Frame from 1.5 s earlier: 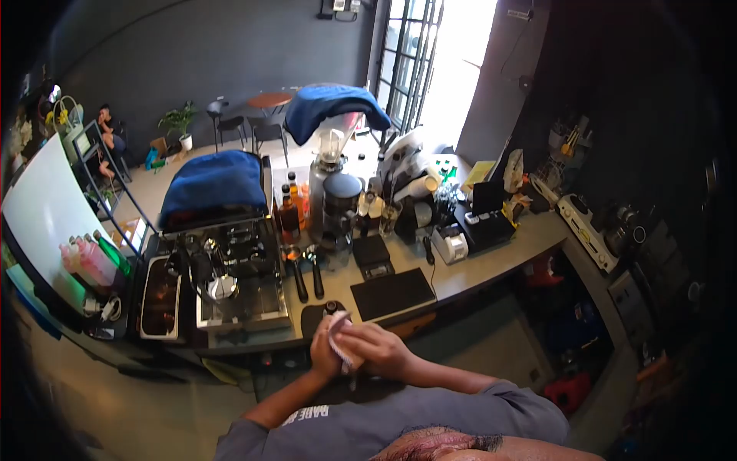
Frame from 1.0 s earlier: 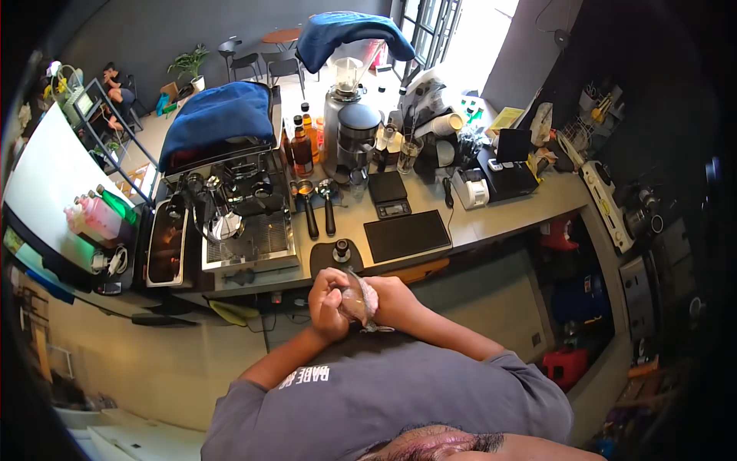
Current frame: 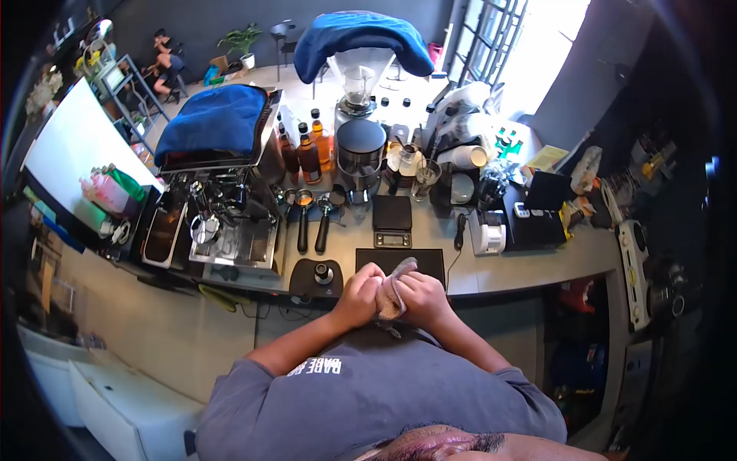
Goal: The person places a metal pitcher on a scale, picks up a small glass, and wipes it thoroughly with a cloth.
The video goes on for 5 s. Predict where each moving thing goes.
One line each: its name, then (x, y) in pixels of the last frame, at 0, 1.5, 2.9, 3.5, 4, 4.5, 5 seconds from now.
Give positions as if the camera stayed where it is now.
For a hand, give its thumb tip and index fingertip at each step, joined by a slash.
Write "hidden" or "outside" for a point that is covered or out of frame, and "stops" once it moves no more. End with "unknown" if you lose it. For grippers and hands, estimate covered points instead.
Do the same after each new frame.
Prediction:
pink cloth: (393, 293) (408, 269) (293, 315) (252, 295) (249, 316) (264, 314) (262, 330)
left hand: (374, 282)/(381, 279) (395, 272)/(407, 249) (326, 294)/(327, 273) (282, 311)/(292, 284) (260, 312)/(275, 289) (287, 309)/(300, 287) (266, 313)/(279, 298)
right hand: (387, 301)/(397, 292) (406, 273)/(410, 229) (297, 327)/(320, 285) (248, 329)/(272, 287) (262, 320)/(272, 282) (253, 337)/(280, 296) (280, 331)/(282, 310)

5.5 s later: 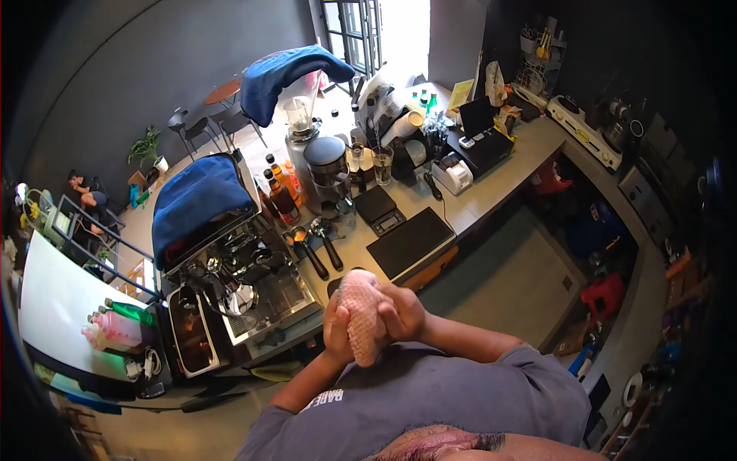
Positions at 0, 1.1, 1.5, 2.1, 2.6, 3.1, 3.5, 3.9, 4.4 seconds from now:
pink cloth: (363, 313) (349, 301) (358, 295) (419, 280) (523, 244) (551, 229) (534, 212) (536, 183) (553, 185)
small clear glass: hidden hidden hidden hidden hidden (545, 230) (541, 205) (536, 183) (552, 191)
left hand: (338, 307)/(363, 286) (322, 282)/(339, 281) (339, 275)/(356, 269) (401, 257)/(410, 248) (536, 247)/(525, 223) (546, 226)/(545, 224) (528, 213)/(528, 214) (530, 173)/(536, 185) (550, 185)/(550, 192)
right hand: (374, 309)/(372, 294) (367, 318)/(357, 287) (378, 315)/(373, 281) (433, 304)/(440, 266) (528, 265)/(529, 233) (554, 249)/(553, 241) (537, 224)/(539, 221) (534, 185)/(540, 181) (551, 185)/(553, 182)

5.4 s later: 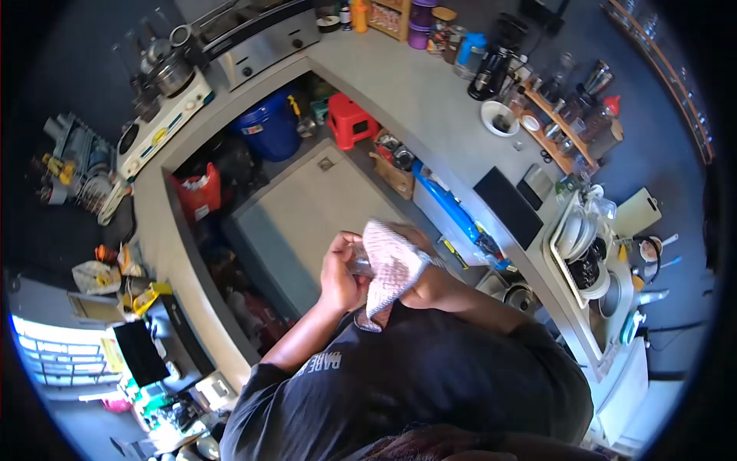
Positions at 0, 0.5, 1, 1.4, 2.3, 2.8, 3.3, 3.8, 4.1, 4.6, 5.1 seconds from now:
pink cloth: (389, 270) (416, 179) (392, 117) (416, 115) (515, 142) (544, 148) (522, 165) (435, 234) (405, 288) (466, 366) (500, 430)
small clear glass: (362, 259) (403, 185) (387, 110) (400, 84) (525, 142) (519, 142) (511, 141) (425, 224) (389, 288) (462, 353) (500, 420)
left hand: (343, 247)/(361, 240) (393, 177)/(393, 165) (381, 99)/(387, 102) (378, 58)/(384, 45) (556, 53)/(557, 50) (513, 93)/(516, 117) (518, 134)/(511, 127) (419, 211)/(422, 213) (381, 268)/(387, 259) (459, 340)/(456, 345) (511, 407)/(502, 408)
right hand: (381, 288)/(376, 244) (404, 180)/(406, 166) (392, 113)/(394, 103) (397, 113)/(401, 99) (515, 148)/(515, 131) (526, 128)/(524, 109) (517, 154)/(514, 136) (424, 245)/(430, 225) (388, 302)/(387, 282) (462, 366)/(465, 355) (496, 430)/(509, 418)

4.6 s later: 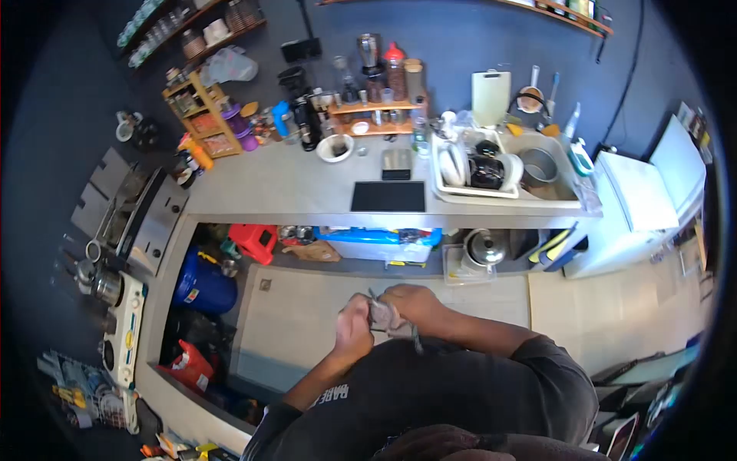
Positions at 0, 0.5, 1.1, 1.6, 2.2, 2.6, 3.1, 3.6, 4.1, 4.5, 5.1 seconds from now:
pink cloth: (390, 319) (497, 338) (482, 344) (480, 367) (482, 420) (468, 431) (471, 425) (463, 413) (459, 442) (473, 431) (469, 444)
small clear glass: (379, 313) (487, 331) (454, 329) (459, 352) (447, 406) hidden hidden hidden hidden hidden hidden
left hand: (360, 307)/(372, 312) (478, 315)/(477, 322) (442, 321)/(458, 324) (449, 346)/(453, 343) (445, 404)/(439, 393) (463, 427)/(458, 393) (450, 412)/(451, 388) (473, 416)/(468, 391) (443, 424)/(463, 387) (487, 446)/(498, 406) outside/(495, 411)
right hand: (387, 322)/(380, 312) (493, 342)/(490, 323) (480, 354)/(478, 323) (476, 379)/(474, 358) (474, 436)/(477, 406) (470, 437)/(469, 417) (459, 433)/(475, 388) (474, 413)/(477, 382) (478, 449)/(470, 411) unknown

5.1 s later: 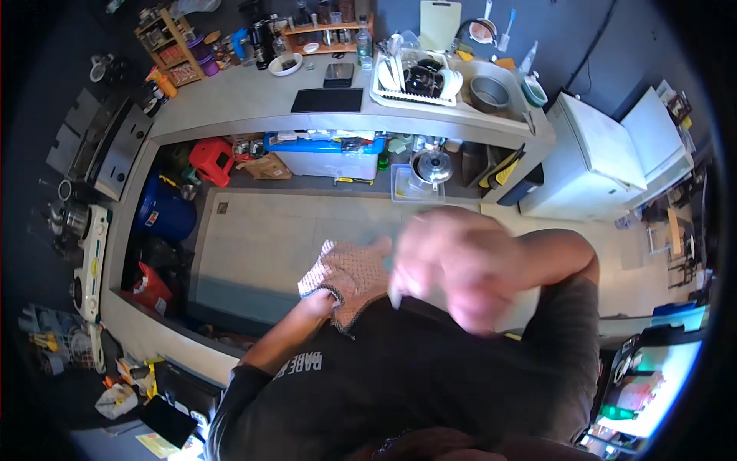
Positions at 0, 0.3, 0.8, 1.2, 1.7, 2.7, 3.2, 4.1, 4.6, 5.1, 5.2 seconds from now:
pink cloth: (346, 280) (337, 272) (334, 271) (326, 271) (322, 269) (339, 275) (324, 273) (333, 265) (323, 205) (260, 171) (243, 165)
left hand: (341, 306)/(382, 250) (361, 279)/(361, 238) (348, 255)/(349, 230) (349, 255)/(355, 233) (356, 271)/(348, 244) (359, 273)/(364, 259) (373, 270)/(364, 230) (352, 257)/(348, 244) (340, 195)/(337, 189) (277, 171)/(275, 156) (258, 164)/(258, 152)
right hand: (449, 338)/(424, 297) (351, 285)/(337, 220) (344, 269)/(336, 216) (349, 275)/(336, 232) (348, 272)/(333, 247) (362, 282)/(348, 238) (353, 286)/(340, 235) (361, 261)/(346, 222) (344, 206)/(338, 176) (262, 153)/(251, 137) (236, 145)/(231, 128)

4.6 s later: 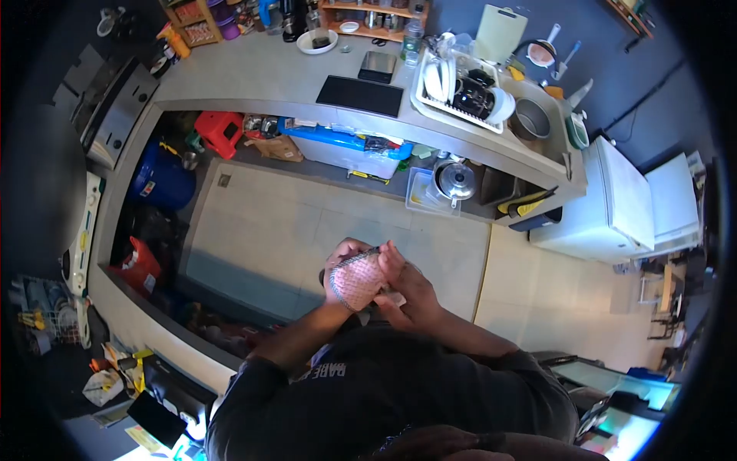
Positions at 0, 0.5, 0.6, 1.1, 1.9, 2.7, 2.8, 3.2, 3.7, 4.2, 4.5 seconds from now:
pink cloth: (358, 280) (282, 232) (259, 218) (150, 210) (120, 128) (77, 223) (78, 248) (94, 297) (96, 324) (81, 335) (83, 346)
small clear glass: hidden hidden hidden hidden hidden (73, 237) (69, 264) (76, 300) (88, 340) (83, 355) (94, 359)
left hand: (379, 266)/(376, 257) (305, 236)/(303, 208) (279, 217)/(279, 194) (166, 196)/(172, 184) (134, 131)/(128, 127) (77, 226)/(69, 239) (71, 253)/(65, 270) (83, 299)/(86, 304) (85, 340)/(88, 342) (82, 363)/(88, 364) (95, 368)/(95, 364)
right hand: (385, 290)/(385, 253) (288, 213)/(272, 179) (250, 196)/(243, 160) (152, 205)/(132, 179) (123, 114)/(111, 112) (74, 210)/(75, 228) (80, 238)/(74, 248) (88, 298)/(85, 295) (96, 334)/(98, 337) (80, 346)/(81, 347) (84, 342)/(87, 351)

